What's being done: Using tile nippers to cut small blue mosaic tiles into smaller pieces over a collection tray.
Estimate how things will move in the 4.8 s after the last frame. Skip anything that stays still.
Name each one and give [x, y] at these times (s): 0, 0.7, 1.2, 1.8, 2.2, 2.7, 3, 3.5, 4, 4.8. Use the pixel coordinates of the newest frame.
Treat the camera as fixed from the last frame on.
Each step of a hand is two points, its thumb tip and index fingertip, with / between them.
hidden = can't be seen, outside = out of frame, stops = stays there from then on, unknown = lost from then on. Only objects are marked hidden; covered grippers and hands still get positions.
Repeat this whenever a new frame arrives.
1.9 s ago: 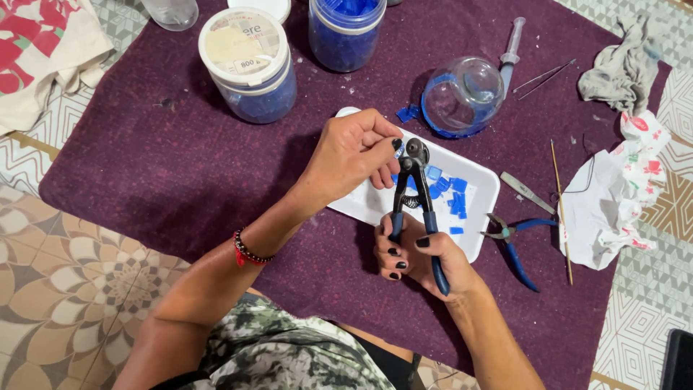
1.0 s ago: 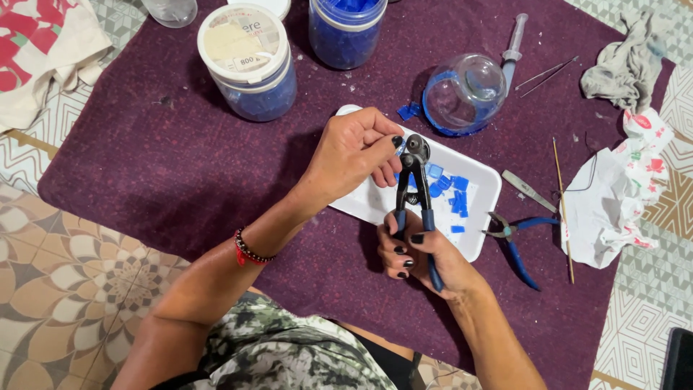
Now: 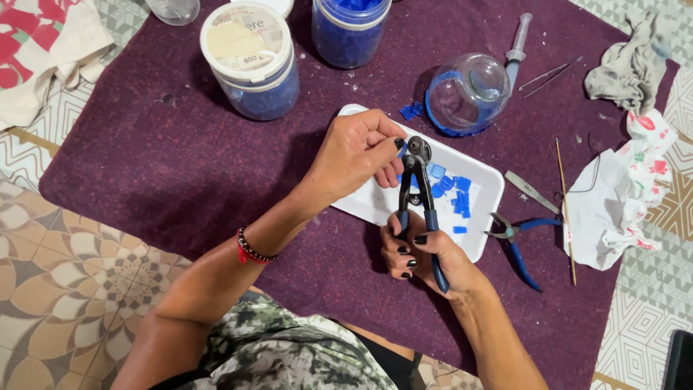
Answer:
black tile nippers with blue handles: [418, 196] [418, 198] [417, 197] [439, 191] [427, 194] [422, 198] [421, 198] [419, 196] stops
right hand: [415, 244]/[393, 227] [423, 250]/[391, 230] [418, 247]/[391, 228] [443, 242]/[409, 219] [426, 242]/[399, 223] [423, 253]/[392, 228] [421, 250]/[392, 229] [412, 241]/[401, 231] [420, 247]/[392, 228] [407, 238]/[395, 229]

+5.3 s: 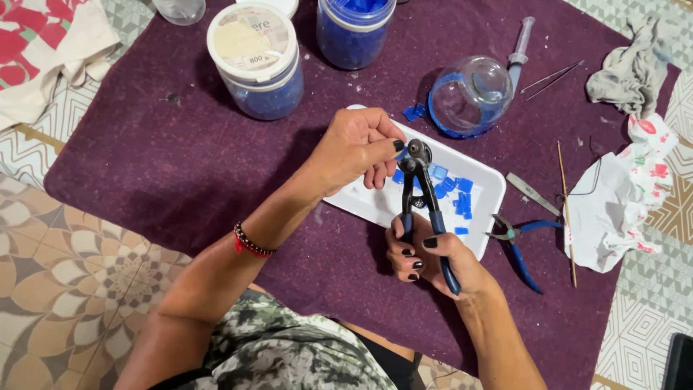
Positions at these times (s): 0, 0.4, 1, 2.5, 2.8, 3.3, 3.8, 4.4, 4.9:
right hand: [423, 248]/[395, 230] [423, 261]/[392, 234] [419, 255]/[402, 237] [420, 262]/[393, 241] [425, 265]/[390, 239] [422, 265]/[390, 241] [417, 261]/[392, 238] [423, 261]/[395, 238] [423, 271]/[391, 242]

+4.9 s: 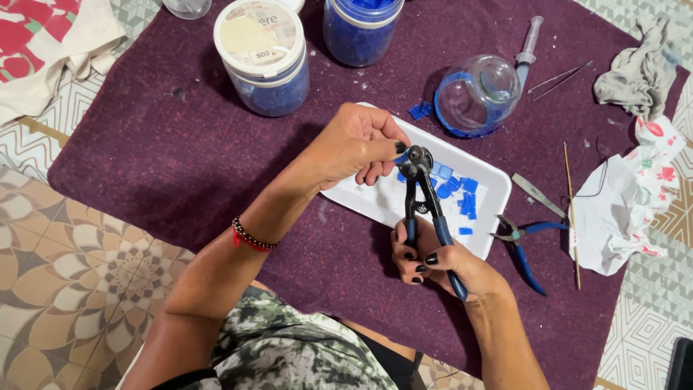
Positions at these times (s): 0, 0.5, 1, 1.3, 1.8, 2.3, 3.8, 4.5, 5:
black tile nippers with blue handles: [424, 204] [425, 205] [426, 202] [437, 195] [434, 195] [426, 199] stops
small blue mosaic tile: [402, 158] [397, 160] [396, 158] [407, 146] [410, 147] [409, 149] [412, 144] stops
left hand: [400, 149]/[408, 143] [395, 152]/[404, 147] [394, 151]/[405, 147] [404, 143]/[420, 110] [406, 141]/[416, 137] stops
right hand: [428, 270]/[395, 241] [423, 264]/[399, 240] [424, 254]/[407, 238] [438, 243]/[413, 225] [434, 245]/[407, 226] [427, 260]/[396, 232] [432, 256]/[402, 228] [428, 260]/[401, 231] [421, 258]/[397, 232]

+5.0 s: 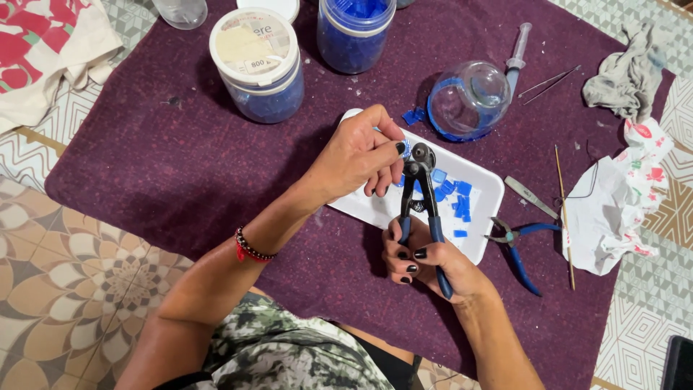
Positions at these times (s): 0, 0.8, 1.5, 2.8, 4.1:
small blue mosaic tile: [405, 147] [405, 148] [407, 152] [403, 156] [396, 160]
right hand: [415, 261]/[391, 235] [420, 262]/[389, 233] [423, 264]/[392, 235] [422, 263]/[393, 238] [417, 245]/[402, 241]

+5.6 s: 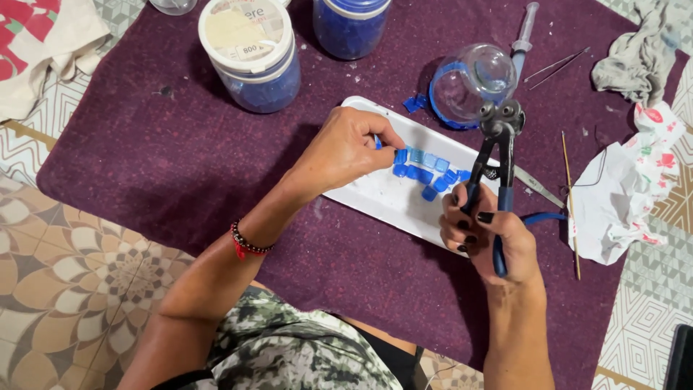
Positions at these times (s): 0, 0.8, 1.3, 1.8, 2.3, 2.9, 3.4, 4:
black tile nippers with blue handles: [493, 173] [479, 172] [452, 181] [422, 191] stops
small blue mosaic tile: [401, 156] [400, 150] [403, 142] [406, 135] stops
left hand: [387, 151]/[401, 149] [386, 151]/[404, 142] [403, 124]/[409, 122] [401, 134]/[403, 125] stops
right hand: [481, 223]/[459, 200] [468, 223]/[447, 202] [448, 231]/[426, 211] [429, 245]/[393, 223] [423, 241]/[396, 223] [423, 247]/[393, 224] [414, 237]/[396, 224] [419, 239]/[396, 225]

